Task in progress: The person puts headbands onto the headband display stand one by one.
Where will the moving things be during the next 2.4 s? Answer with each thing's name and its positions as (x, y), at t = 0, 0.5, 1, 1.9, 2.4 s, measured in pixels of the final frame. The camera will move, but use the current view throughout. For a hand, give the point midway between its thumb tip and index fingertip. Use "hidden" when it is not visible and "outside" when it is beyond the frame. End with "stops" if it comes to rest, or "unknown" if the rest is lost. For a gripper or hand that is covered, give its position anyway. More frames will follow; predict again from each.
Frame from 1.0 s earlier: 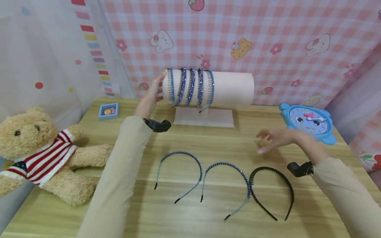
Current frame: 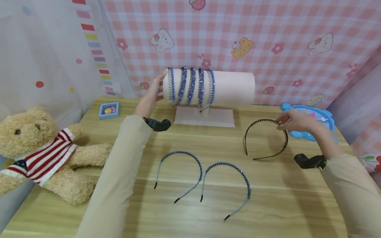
black toothed headband: (266, 138) (262, 108) (255, 94) (250, 90) (236, 89)
right hand: (270, 125) (269, 101) (253, 85) (245, 88) (232, 87)

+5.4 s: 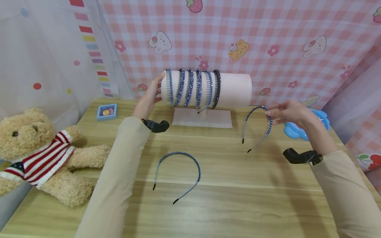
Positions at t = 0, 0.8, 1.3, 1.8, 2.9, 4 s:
blue beaded headband: (258, 126) (252, 92) (244, 90) (234, 90) (228, 90) (228, 90)
blue beaded headband: (177, 175) (177, 175) (177, 175) (177, 175) (177, 175) (241, 144)
right hand: (261, 111) (248, 91) (244, 86) (230, 88) (190, 143) (249, 130)

